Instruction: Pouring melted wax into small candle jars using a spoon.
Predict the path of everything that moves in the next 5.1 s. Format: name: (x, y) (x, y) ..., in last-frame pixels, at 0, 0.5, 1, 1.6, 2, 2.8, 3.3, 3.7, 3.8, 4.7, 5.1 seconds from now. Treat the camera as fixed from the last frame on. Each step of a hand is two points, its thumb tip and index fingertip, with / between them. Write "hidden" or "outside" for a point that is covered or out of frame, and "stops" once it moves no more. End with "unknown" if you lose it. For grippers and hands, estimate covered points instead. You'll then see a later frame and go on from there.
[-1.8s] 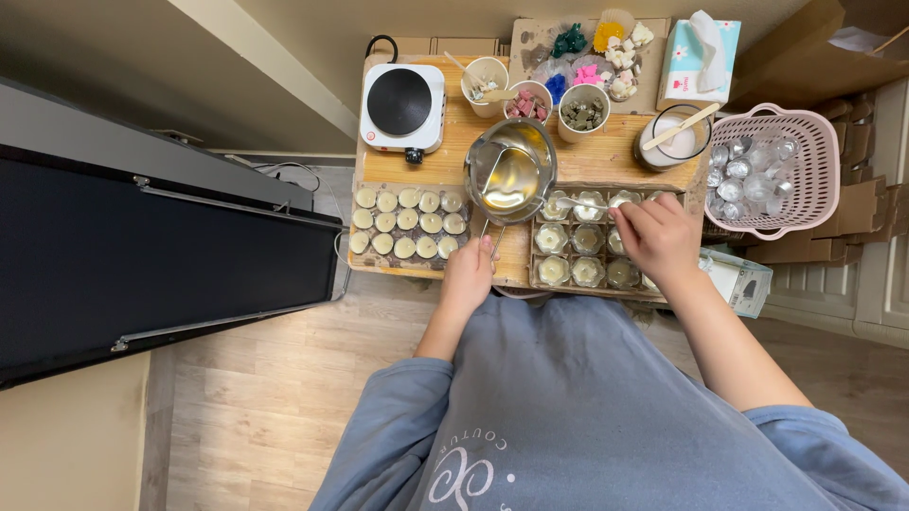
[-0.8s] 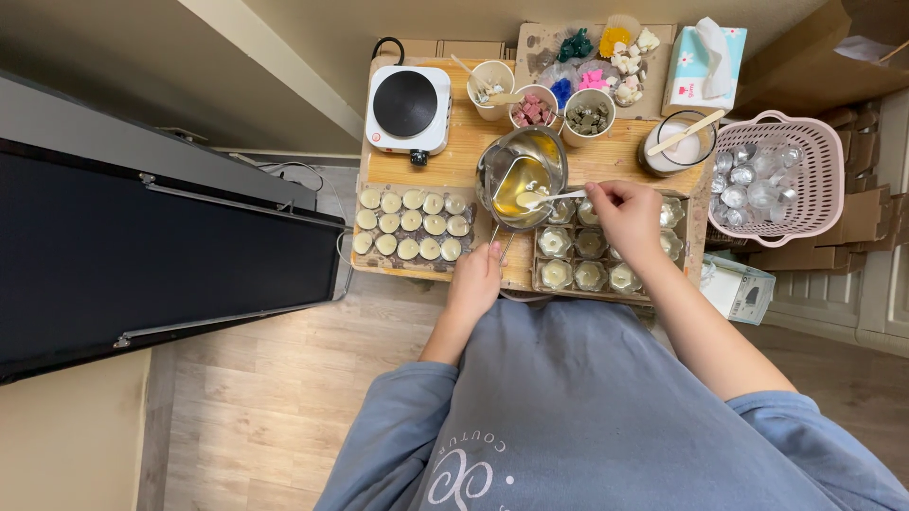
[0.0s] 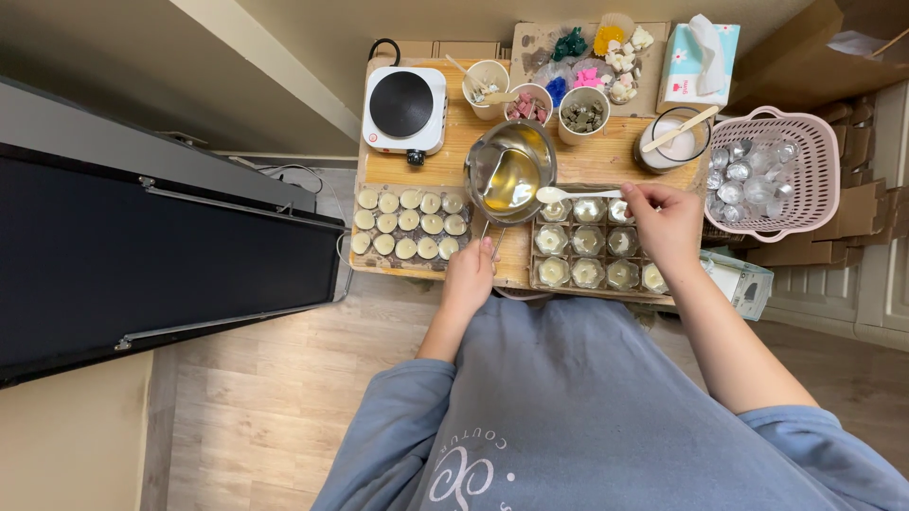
steel wax melting pot: (510, 173) (508, 174) (510, 174) (516, 175) (519, 175) (509, 173) (503, 172) (504, 172) (506, 172) (542, 177) (542, 177)
white plastic spoon: (578, 194) (585, 209) (577, 208) (558, 183) (547, 190) (584, 190) (593, 210) (581, 212) (584, 211) (586, 194) (572, 196)
left hand: (488, 237)/(493, 257) (486, 238)/(493, 258) (487, 237)/(492, 257) (493, 240)/(497, 258) (495, 240)/(499, 255) (488, 237)/(494, 258) (484, 237)/(492, 258) (484, 238)/(492, 257) (486, 237)/(492, 257) (512, 243)/(516, 261) (514, 243)/(515, 260)
right hand: (626, 188)/(625, 197) (619, 207)/(625, 209) (611, 215)/(619, 216) (590, 183)/(598, 186) (588, 179)/(588, 189) (634, 184)/(630, 194) (628, 207)/(634, 207) (610, 216)/(617, 217) (611, 216)/(619, 216) (626, 195)/(629, 194) (616, 190)/(615, 199)

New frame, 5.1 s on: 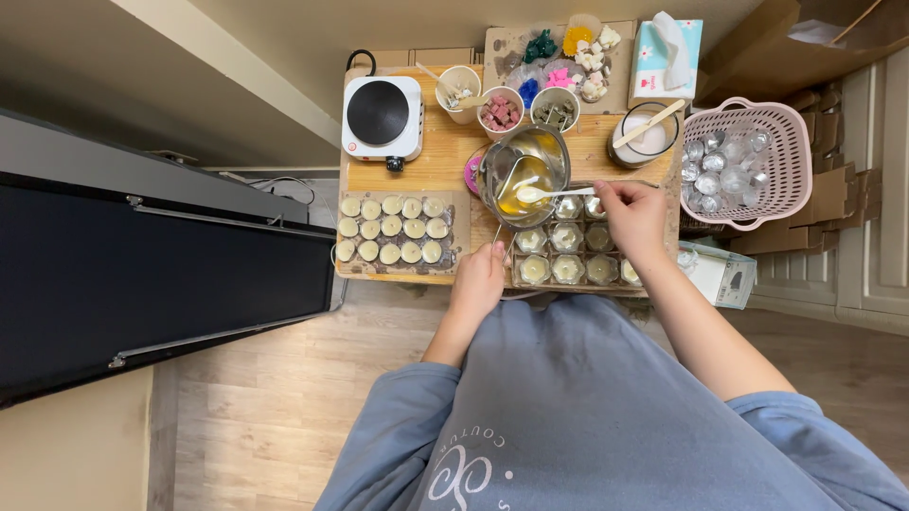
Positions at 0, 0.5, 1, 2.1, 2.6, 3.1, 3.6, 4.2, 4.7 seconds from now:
steel wax melting pot: (524, 176) (517, 174) (505, 172) (520, 175) (521, 174) (510, 173) (504, 172) (507, 172) (525, 176)
white plastic spoon: (555, 193) (577, 187) (599, 206) (568, 187) (559, 189) (589, 189) (599, 209) (594, 195) (562, 186)
right hand: (598, 184)/(598, 193) (624, 179)/(620, 192) (639, 202)/(642, 206) (603, 185)/(608, 187) (602, 181)/(600, 192) (639, 182)/(634, 194) (629, 209)/(635, 209) (629, 200)/(634, 202) (593, 184)/(600, 187)

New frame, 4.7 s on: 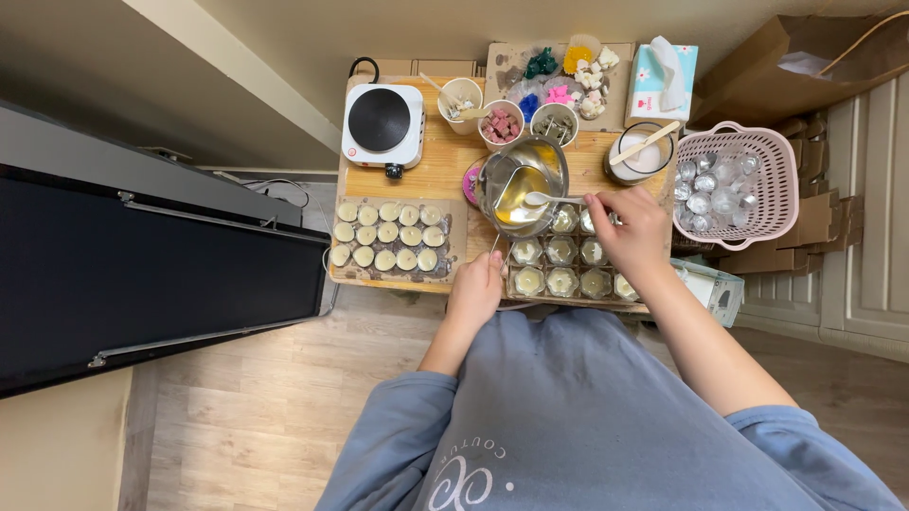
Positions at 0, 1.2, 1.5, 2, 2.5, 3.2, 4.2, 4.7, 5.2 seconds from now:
steel wax melting pot: (523, 187) (505, 181) (507, 181) (514, 179) (558, 185) (557, 188) (523, 181) (526, 182) (549, 187)
white plastic spoon: (560, 199) (602, 223) (600, 221) (606, 206) (597, 200) (593, 204) (612, 215) (615, 210) (591, 198)
left hand: (497, 252)/(499, 268) (484, 245)/(488, 263) (485, 247)/(489, 264) (491, 245)/(496, 264) (523, 249)/(525, 263) (526, 251)/(525, 268) (500, 245)/(504, 263) (503, 246)/(507, 263) (520, 250)/(521, 267)
right hand: (590, 198)/(596, 201) (641, 219)/(646, 220) (628, 224)/(636, 226) (649, 210)/(653, 214) (636, 199)/(639, 202) (639, 200)/(634, 212) (646, 217)/(650, 220) (645, 219)/(651, 224) (624, 196)/(629, 201)

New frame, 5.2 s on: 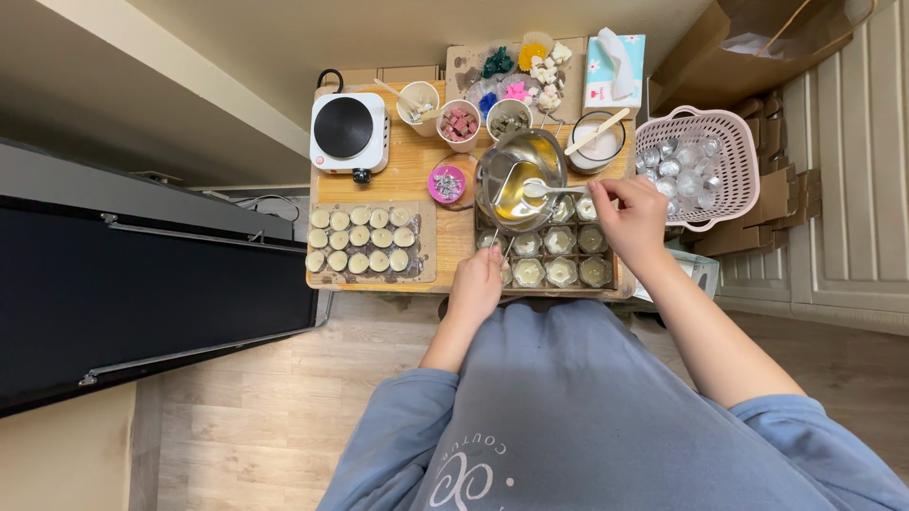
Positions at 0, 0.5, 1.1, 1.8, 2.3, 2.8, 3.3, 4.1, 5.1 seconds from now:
steel wax melting pot: (520, 182) (520, 183) (507, 181) (500, 181) (506, 181) (521, 186) (519, 187) (494, 183) (533, 181)
white plastic spoon: (560, 189) (557, 198) (587, 194) (583, 208) (586, 192) (556, 203) (563, 200) (583, 205) (585, 190)
left hand: (497, 246)/(501, 263) (498, 247)/(502, 264) (486, 246)/(494, 264) (482, 247)/(489, 264) (485, 246)/(491, 266) (499, 251)/(503, 266) (496, 252)/(501, 269) (477, 247)/(484, 265) (508, 244)/(512, 266)
right hand: (592, 184)/(597, 189) (601, 185)/(598, 198) (633, 186)/(631, 197) (613, 212)/(620, 212) (629, 195)/(635, 198) (591, 194)/(596, 198) (608, 192)/(604, 204) (619, 203)/(623, 205) (628, 190)/(632, 192)

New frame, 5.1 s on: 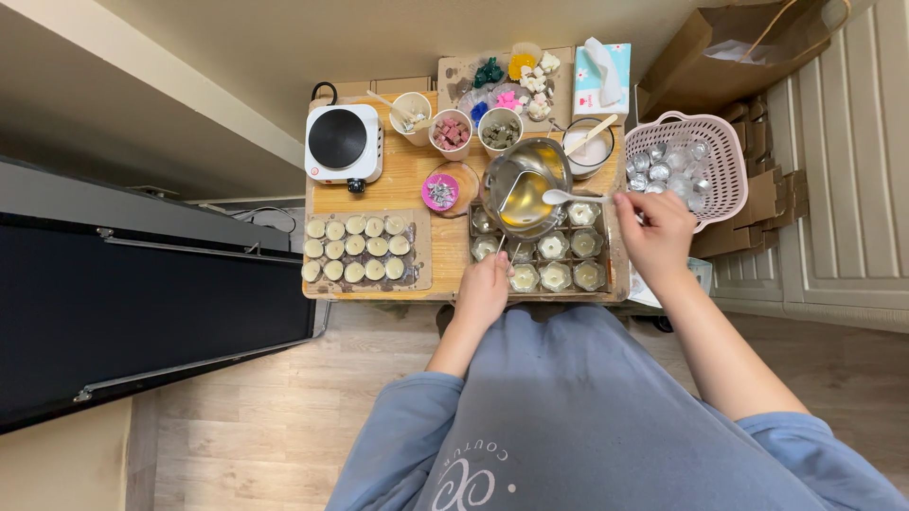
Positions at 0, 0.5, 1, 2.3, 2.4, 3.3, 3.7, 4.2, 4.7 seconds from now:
steel wax melting pot: (527, 189) (546, 189) (533, 188) (527, 189) (532, 190) (537, 191) (523, 189) stops
white plastic spoon: (578, 197) (571, 208) (606, 202) (604, 200) (595, 199) (588, 204) (613, 206) (613, 215) (613, 215)
right hand: (620, 197)/(624, 198) (614, 198)/(612, 207) (655, 197)/(650, 208) (645, 202)/(648, 208) (637, 200)/(642, 203) (634, 197)/(630, 207) (660, 202)/(656, 209) (647, 218)/(651, 221) (645, 218)/(651, 221)

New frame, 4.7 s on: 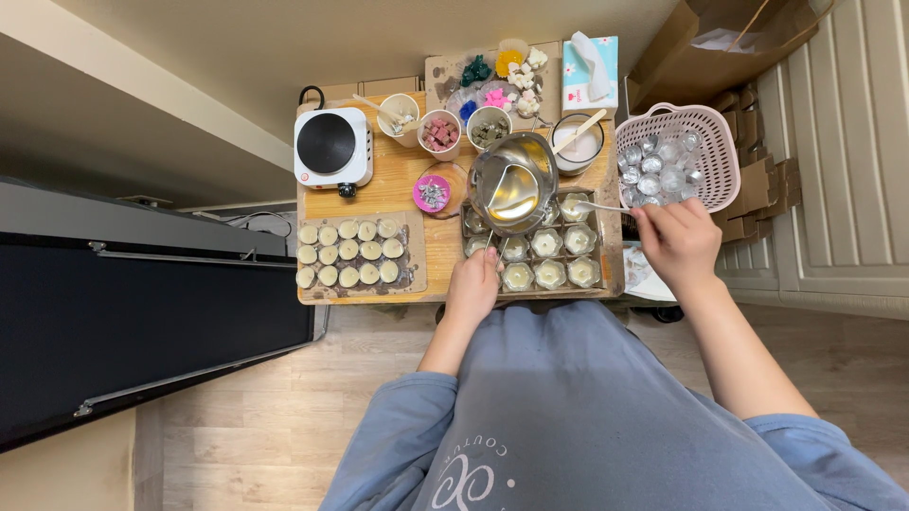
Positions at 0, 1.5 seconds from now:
right hand: (636, 209)/(642, 212) (644, 188)/(640, 198)

